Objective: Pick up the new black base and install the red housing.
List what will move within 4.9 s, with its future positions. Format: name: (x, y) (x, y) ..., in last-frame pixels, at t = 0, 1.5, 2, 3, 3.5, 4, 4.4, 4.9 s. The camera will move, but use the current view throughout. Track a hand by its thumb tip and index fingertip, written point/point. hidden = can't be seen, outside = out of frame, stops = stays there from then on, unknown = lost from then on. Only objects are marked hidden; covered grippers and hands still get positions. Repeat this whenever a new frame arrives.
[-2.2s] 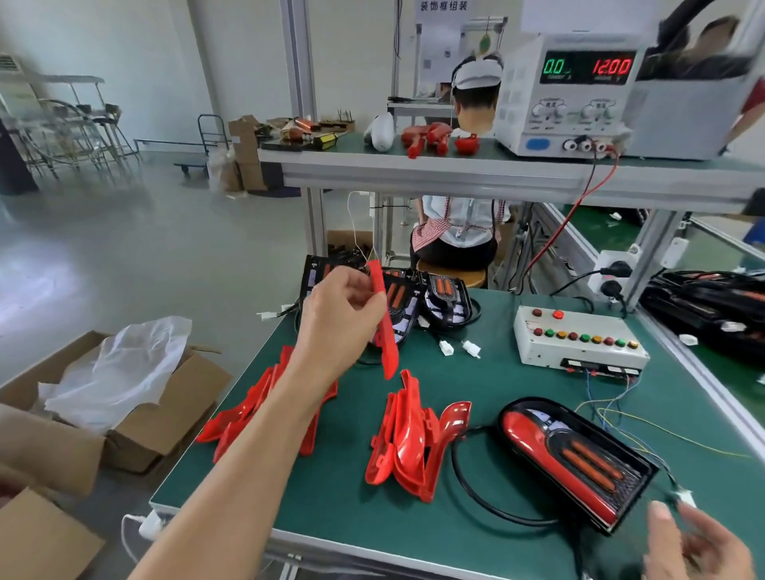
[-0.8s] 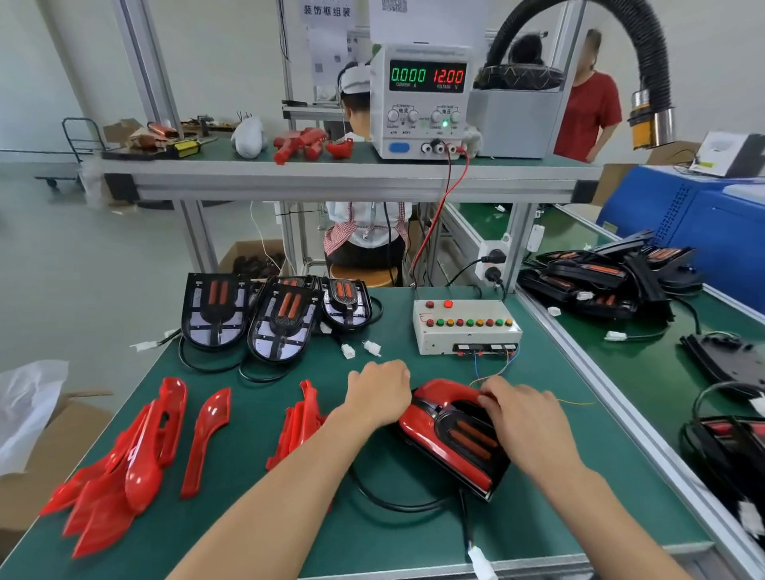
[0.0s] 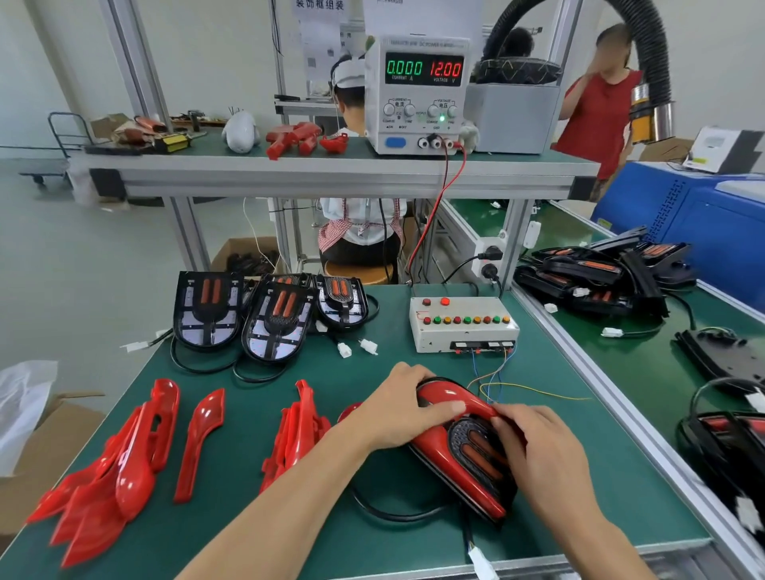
black tail light base with cable: (469, 450) (463, 442) (453, 449) (450, 453) stops
red plastic housing piece: (464, 399) (468, 403) (459, 412) stops
left hand: (464, 405)/(442, 385) (438, 390)/(428, 380) (419, 392)/(428, 401) (427, 388)/(429, 411) (432, 393)/(432, 405) (431, 395)/(434, 406) (430, 393)/(431, 406) (428, 394)/(428, 407)
right hand: (498, 426)/(493, 416) (518, 408)/(499, 399) (509, 415)/(490, 406) (498, 416)/(483, 411) stops

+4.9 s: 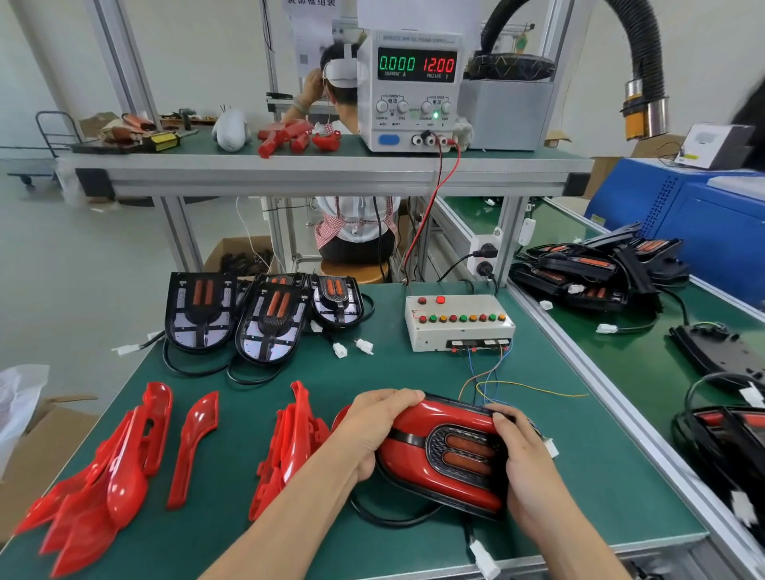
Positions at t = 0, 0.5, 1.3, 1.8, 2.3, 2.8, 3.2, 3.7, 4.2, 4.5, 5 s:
red plastic housing piece: (452, 416) (446, 411) (455, 412) (451, 412) (454, 409) (454, 411) (458, 406) (460, 404) (445, 396) (446, 397) (440, 405)
left hand: (425, 393)/(424, 407) (428, 388)/(426, 401) (440, 415)/(425, 402) (435, 416)/(420, 403) (434, 400)/(420, 395) (414, 391)/(412, 404) (414, 368)/(425, 399) (411, 390)/(418, 404) (424, 391)/(430, 395) (425, 391)/(428, 392) (420, 392)/(424, 391)
right hand: (491, 414)/(478, 410) (465, 421)/(467, 410) (484, 420)/(494, 399) (492, 413)/(483, 395) (491, 412)/(485, 396) (493, 414)/(486, 397) (498, 413)/(489, 398) (500, 415)/(491, 402) (426, 405)/(437, 403) (421, 405)/(430, 404) (430, 389)/(416, 388)

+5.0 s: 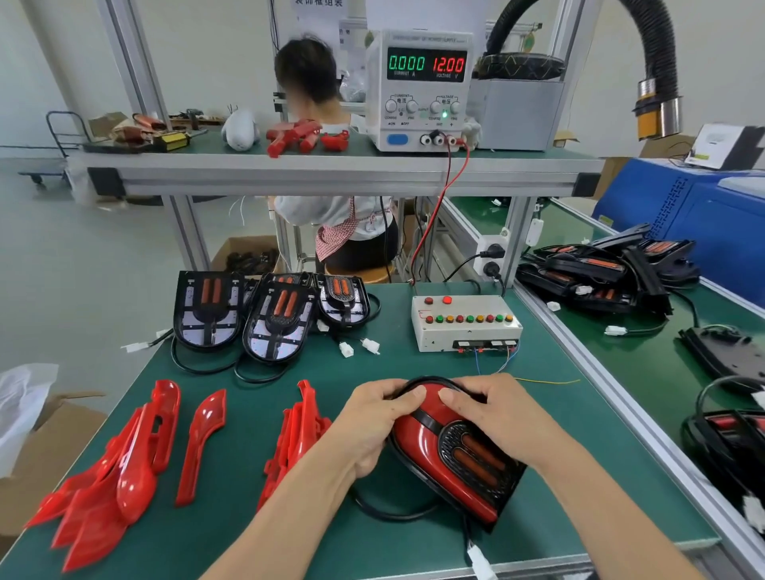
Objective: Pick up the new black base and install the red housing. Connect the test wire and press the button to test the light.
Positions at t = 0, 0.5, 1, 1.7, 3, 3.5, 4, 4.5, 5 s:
black tail light base with cable: (458, 450) (458, 449) (457, 397) (433, 399) (458, 484) stops
red plastic housing piece: (447, 405) (470, 408) (478, 371) (462, 388) (484, 479) stops
test wire with white connector: (558, 443) (558, 443) (558, 443) (558, 443) (558, 443) (572, 419) (560, 388) (556, 381) (553, 386)
left hand: (427, 392)/(432, 392) (422, 376)/(431, 384) (447, 356)/(446, 373) (427, 359)/(415, 376) (551, 400)/(557, 390) (567, 406)/(563, 412) (553, 373)/(558, 384) (548, 371)/(552, 381) (542, 390)/(554, 385)
right hand: (438, 389)/(424, 388) (488, 433)/(466, 404) (489, 389)/(473, 366) (490, 545)/(475, 517) (614, 411)/(593, 404) (595, 418)/(587, 419) (579, 390)/(579, 394) (569, 390)/(567, 399) (569, 392)/(562, 398)

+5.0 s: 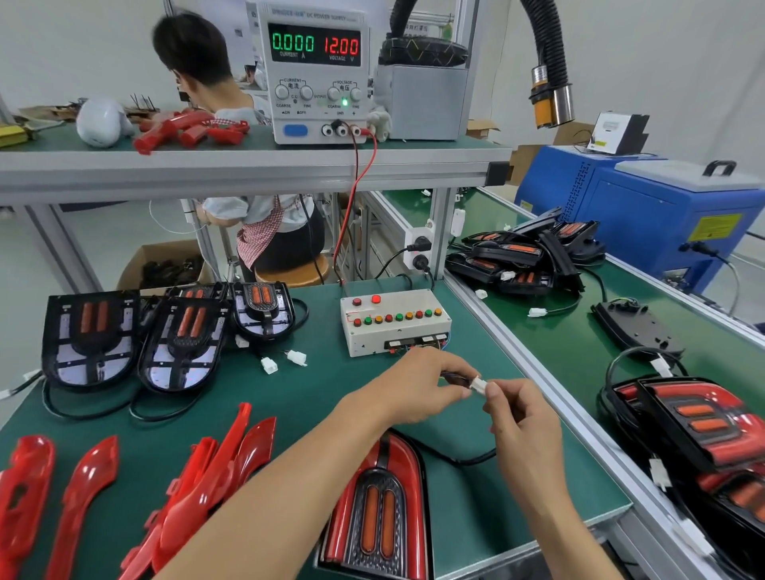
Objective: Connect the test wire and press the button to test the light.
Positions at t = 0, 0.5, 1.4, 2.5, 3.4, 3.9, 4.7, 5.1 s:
black tail light base with cable: (380, 505) (380, 505) (380, 505) (374, 507) (402, 424) (415, 413) (418, 410) (420, 409)
red plastic housing piece: (412, 488) (412, 488) (412, 488) (410, 492) (436, 410) (448, 399) (454, 397) (456, 397)
test wire with white connector: (476, 384) (475, 395) (482, 392) (518, 435) stops
left hand: (467, 388)/(478, 380) (472, 394)/(478, 388) (473, 404)/(477, 381) (377, 431)/(357, 449) (348, 334)/(356, 339) (350, 357)/(363, 327) (349, 356)/(362, 331) (356, 348)/(374, 314)
right hand: (491, 388)/(485, 395) (486, 392)/(482, 401) (495, 393)/(487, 402) (512, 466)/(547, 454) (425, 460)/(409, 448) (450, 447)/(421, 435) stops

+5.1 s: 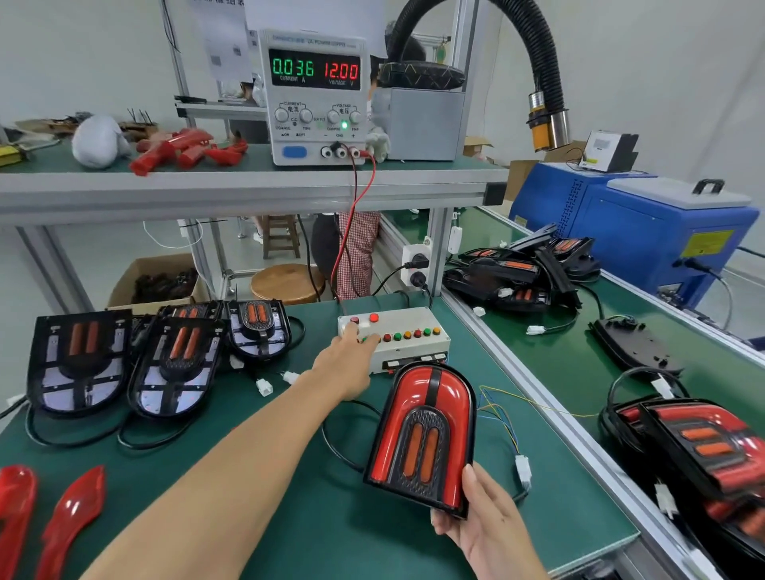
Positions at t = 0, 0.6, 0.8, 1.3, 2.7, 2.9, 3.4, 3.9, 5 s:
black tail light base with cable: (422, 438) (423, 436) (423, 437) (427, 427) (417, 441) (406, 482) (448, 510) stops
red plastic housing piece: (458, 423) (457, 422) (458, 424) (460, 423) (439, 439) (417, 463) (446, 498) stops
test wire with white connector: (522, 465) (522, 465) (522, 465) (522, 465) (522, 465) (522, 465) (528, 460) (522, 430) (509, 419)
left hand: (353, 369)/(372, 334) (357, 367)/(377, 333) (358, 367)/(377, 333) (409, 348)/(423, 327) (400, 328)/(414, 318) (396, 347)/(415, 344) (484, 425)/(475, 446) (501, 413)/(509, 438) (500, 404)/(522, 426)
right hand: (456, 477)/(428, 463) (457, 474)/(432, 461) (457, 476)/(429, 462) (459, 470)/(432, 451) (445, 475)/(418, 484) (427, 477)/(411, 498) (519, 462)/(533, 468) (514, 445)/(522, 452) (500, 423)/(506, 447)

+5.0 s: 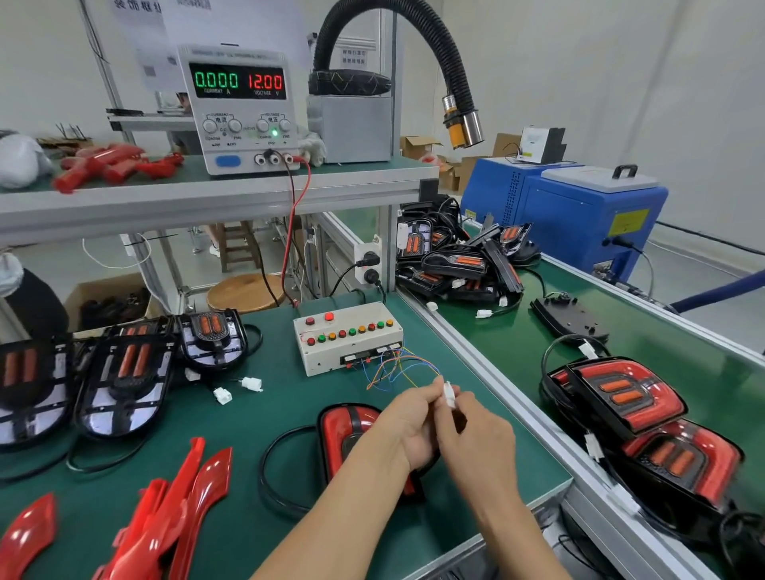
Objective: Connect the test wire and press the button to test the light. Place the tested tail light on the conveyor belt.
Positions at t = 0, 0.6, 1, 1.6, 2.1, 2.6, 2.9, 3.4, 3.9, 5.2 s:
black tail light base with cable: (359, 448) (359, 448) (359, 465) (265, 462) (261, 445) (251, 403) (327, 406) (441, 468) (446, 419) outside
red plastic housing piece: (371, 419) (371, 419) (391, 444) (329, 421) (276, 384) (331, 379) (365, 375) (481, 444) (440, 400) outside
test wire with white connector: (448, 391) (445, 423) stops
left hand: (444, 381)/(463, 397) (407, 375)/(397, 406) (345, 441)/(325, 476) (251, 437)/(282, 431) (268, 436)/(291, 431) (272, 410)/(315, 405) (309, 405)/(334, 392) (391, 452)/(397, 397) (371, 409)/(387, 398) (706, 406)/(680, 390)
right hand: (442, 397)/(449, 418) (443, 438)/(462, 465) (441, 469)/(431, 484) (538, 363)/(507, 374) (394, 507)/(372, 547) (336, 533)/(308, 509) (381, 457)/(345, 483) (417, 496)/(428, 516) (439, 465)/(409, 437) outside

